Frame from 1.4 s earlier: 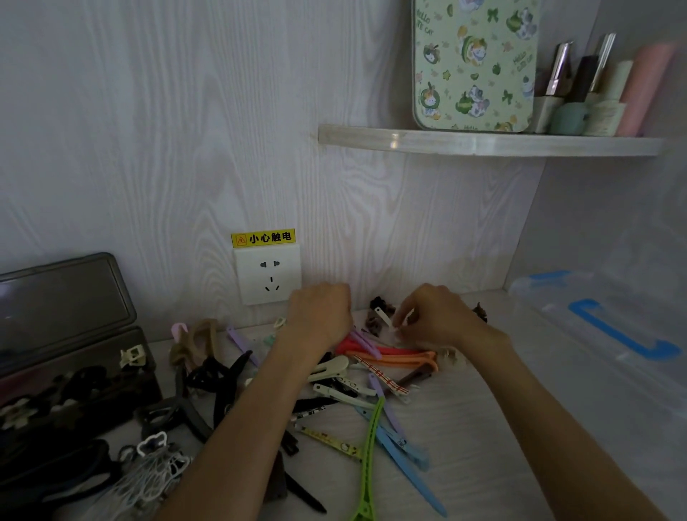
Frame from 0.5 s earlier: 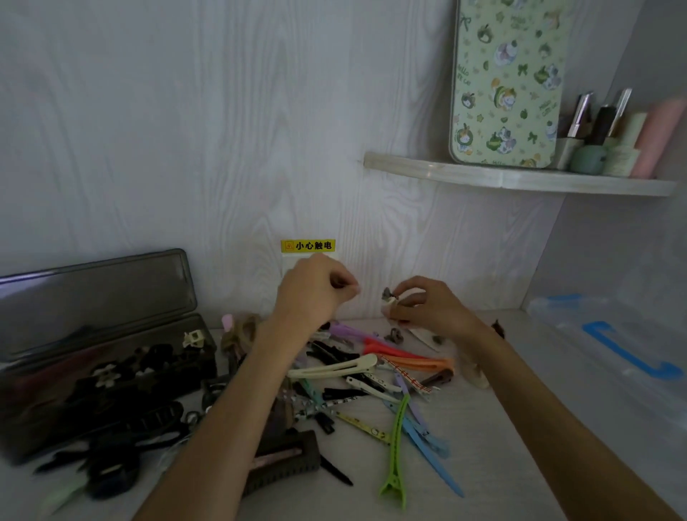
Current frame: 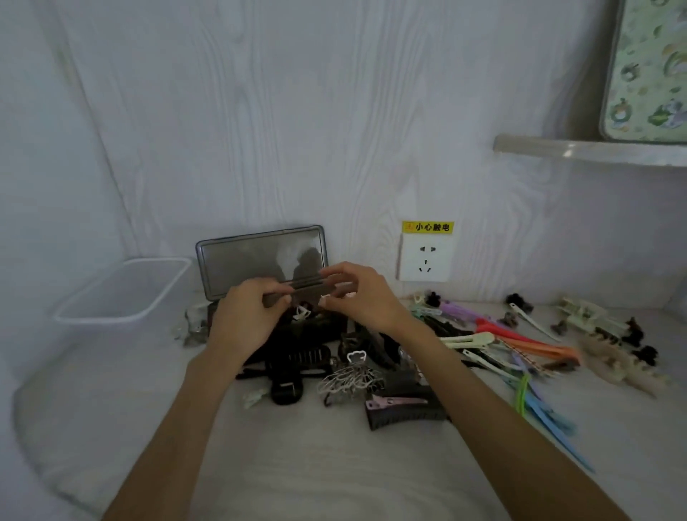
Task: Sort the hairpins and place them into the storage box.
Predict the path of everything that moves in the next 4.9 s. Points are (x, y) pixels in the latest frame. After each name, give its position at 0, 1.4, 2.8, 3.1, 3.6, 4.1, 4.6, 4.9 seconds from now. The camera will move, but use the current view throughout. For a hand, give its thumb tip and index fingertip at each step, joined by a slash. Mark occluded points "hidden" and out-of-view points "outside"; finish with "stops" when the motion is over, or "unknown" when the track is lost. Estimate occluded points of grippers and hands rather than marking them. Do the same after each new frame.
beige toothed claw clip: (623, 365) (623, 365) (623, 365) (623, 365) (623, 365) (623, 365) (623, 365) (595, 352)
mini black flower clip: (433, 300) (379, 266) hidden hidden hidden hidden hidden hidden
mini black claw clip: (518, 303) hidden (522, 307) (509, 310) (508, 272) hidden hidden hidden
left hand: (288, 296)/(293, 290) (379, 271)/(380, 267) (527, 310)/(518, 304) (514, 312)/(505, 304) (525, 271)/(525, 268) (296, 285)/(293, 279) (458, 271)/(466, 272) (550, 322)/(570, 315)
right hand: (319, 305)/(319, 277) (457, 293)/(458, 290) (562, 331)/(544, 324) (559, 327)/(542, 319) (546, 302)/(537, 292) (326, 288)/(335, 277) (516, 310)/(509, 301) (592, 356)/(585, 357)

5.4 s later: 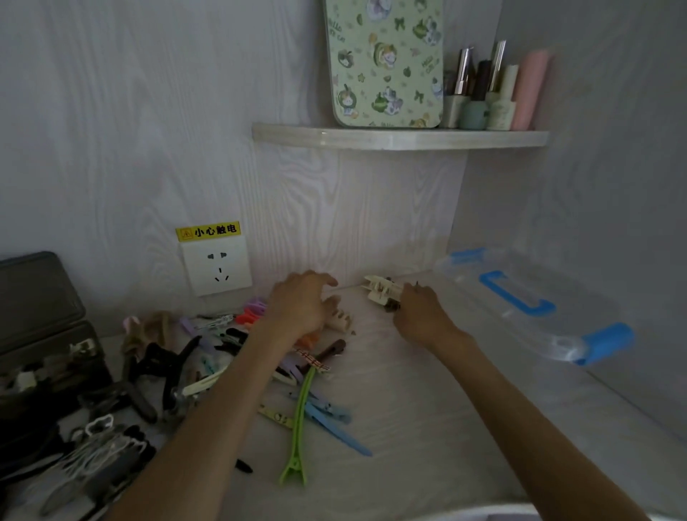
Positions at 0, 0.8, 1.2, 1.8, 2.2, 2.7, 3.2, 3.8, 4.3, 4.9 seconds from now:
beige toothed claw clip: (337, 320) (284, 312) stops
bunch of mini dark claw clips: hidden hidden (375, 319) (376, 322) (371, 318) (300, 267) outside hidden hidden hidden
left hand: (336, 293)/(335, 278) (280, 283)/(285, 274) (323, 315)/(323, 309) (362, 338)/(357, 296) (366, 339)/(362, 317) (289, 293)/(290, 259) outside outside/(33, 339) (233, 284)/(251, 280) (425, 258)/(431, 254)
right hand: (400, 309)/(401, 293) (356, 294)/(362, 277) (378, 333)/(349, 311) (365, 345)/(374, 296) (365, 338)/(361, 313) (294, 291)/(285, 266) outside (123, 324)/(102, 324) (321, 277)/(300, 279) (586, 263)/(554, 258)

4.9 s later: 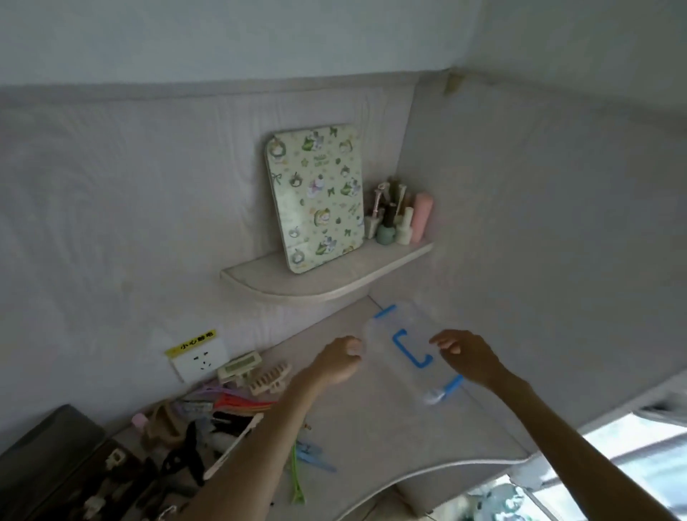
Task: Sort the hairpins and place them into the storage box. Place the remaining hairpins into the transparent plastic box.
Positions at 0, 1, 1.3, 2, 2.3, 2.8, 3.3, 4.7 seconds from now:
clear plastic box with blue latches: (408, 363) (343, 375) (342, 386) (344, 383) (344, 383) (345, 367) (356, 340) (356, 340)
clear lid with blue handle: (411, 349) (341, 359) (341, 373) (342, 349) (339, 331) (336, 305) stops
cream rectangular claw clip: (239, 366) (239, 366) (239, 366) (239, 366) (239, 366) (239, 366) (239, 366) (339, 333)
beige toothed claw clip: (270, 378) (270, 378) (270, 378) (270, 378) (270, 378) (270, 378) (270, 378) (362, 320)
left hand: (360, 356)/(362, 340) (293, 374)/(291, 378) (283, 386)/(293, 382) (299, 356)/(290, 342) (296, 325)/(305, 337) (299, 373)/(292, 381) (294, 341)/(287, 357) (335, 327)/(336, 342)
right hand: (446, 351)/(432, 344) (383, 349)/(388, 366) (397, 378)/(396, 390) (382, 391)/(392, 337) (369, 329)/(382, 335) (366, 353)/(382, 339) (387, 328)/(382, 318) (361, 323)/(368, 336)

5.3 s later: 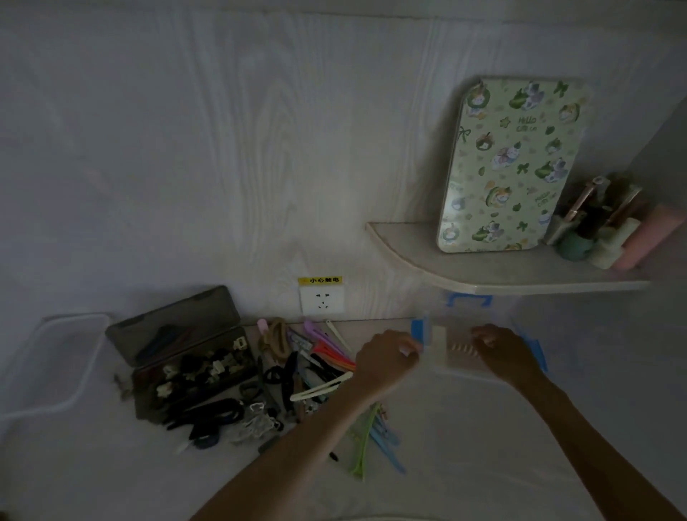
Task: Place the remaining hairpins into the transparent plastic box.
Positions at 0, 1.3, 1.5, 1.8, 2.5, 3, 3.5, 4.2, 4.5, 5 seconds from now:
large black claw clip: (215, 411) (309, 371) (358, 367) (481, 360) (527, 333) (457, 343) (454, 345) (469, 368) stops
large black looped claw clip: (204, 432) (200, 430) (230, 404) (355, 353) (486, 347) (464, 332) (443, 319) (446, 329) (440, 336) (440, 336)
left hand: (415, 350)/(422, 348) (191, 421)/(188, 421) (217, 396)/(220, 388) (344, 355)/(357, 349) (434, 338)/(428, 309) (441, 339)/(438, 298) (459, 323)/(443, 319) (456, 330)/(446, 320) (400, 327)/(404, 315) (206, 406)/(217, 390)
right hand: (473, 338)/(466, 333) (315, 374)/(310, 357) (364, 376)/(355, 357) (481, 369)/(478, 344) (504, 337)/(516, 349) (452, 336)/(463, 350) (450, 354)/(459, 356) (479, 368)/(476, 351) (469, 358)/(466, 355) (294, 457)/(272, 418)

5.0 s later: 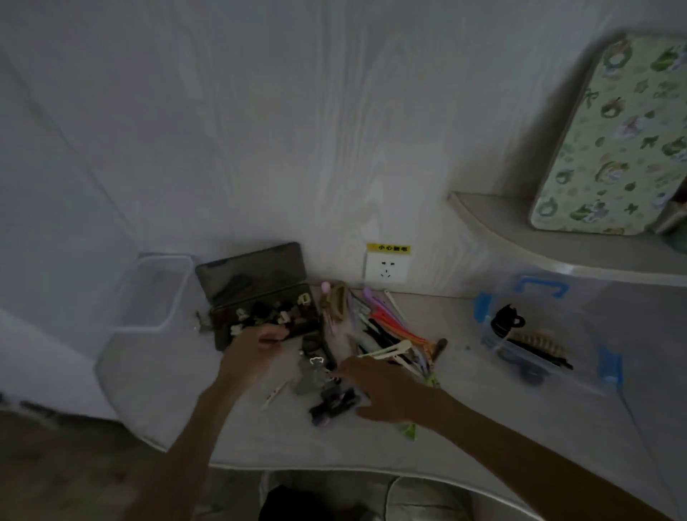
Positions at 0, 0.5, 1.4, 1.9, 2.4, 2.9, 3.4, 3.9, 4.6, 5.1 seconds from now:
brown rectangular claw clip: (334, 404) (363, 377) (416, 348) (403, 347) (474, 331) (597, 344) (559, 354) (567, 358) stops
silver butterfly claw clip: (316, 376) (317, 377) (320, 374) (318, 372) (404, 330) (548, 318) (536, 344) stops
tan curved claw clip: (336, 303) (336, 303) (336, 303) (336, 303) (336, 303) (336, 303) (336, 303) (336, 303) (343, 315) (364, 315)
left hand: (277, 348)/(286, 335) (307, 374)/(312, 349) (351, 327)/(348, 325) (327, 372)/(327, 334) (409, 288)/(410, 309) (562, 297)/(548, 312) (548, 332)/(548, 338) (377, 305)/(388, 305) (314, 354)/(304, 331) (316, 341)/(311, 341)
right hand: (353, 406)/(334, 369) (363, 387)/(357, 359) (415, 364)/(418, 339) (405, 366)/(404, 340) (475, 323)/(470, 316) (606, 339)/(608, 334) (589, 346)/(570, 334) (443, 305)/(431, 306) (339, 313)/(338, 309) (375, 307)/(363, 306)

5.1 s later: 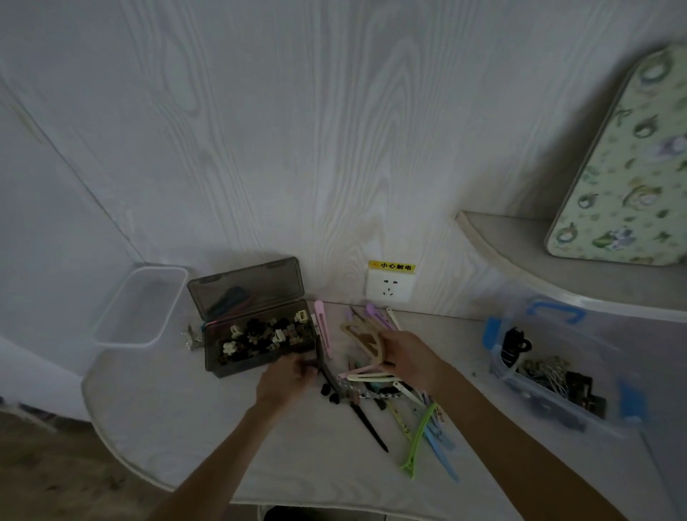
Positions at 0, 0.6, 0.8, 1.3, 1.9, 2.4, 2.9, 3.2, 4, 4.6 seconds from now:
tan curved claw clip: (365, 337) (452, 330) (530, 345) (622, 387) (615, 376) stops
dark gray claw clip: (318, 365) (374, 325) (444, 330) (547, 359) hidden hidden hidden hidden hidden hidden
small shiny metal claw clip: (191, 337) (191, 337) (191, 337) (191, 337) (191, 337) (191, 337) (177, 353) (180, 333) (594, 380) (607, 403)
left hand: (314, 363)/(309, 361) (368, 309)/(365, 313) (435, 304)/(437, 317) (551, 355)/(542, 352) (440, 329)/(448, 314) (131, 339)/(145, 328) (128, 346)/(140, 323) (129, 297)/(145, 293) (538, 351)/(539, 336) (401, 344)/(420, 344)
right hand: (377, 330)/(365, 327) (465, 313)/(444, 317) (544, 322)/(527, 324) (610, 399)/(590, 364) (526, 363)/(508, 359) (217, 338)/(205, 334) (176, 370)/(176, 365) (188, 326)/(183, 329) (624, 388)/(604, 370) (509, 371)/(492, 370)

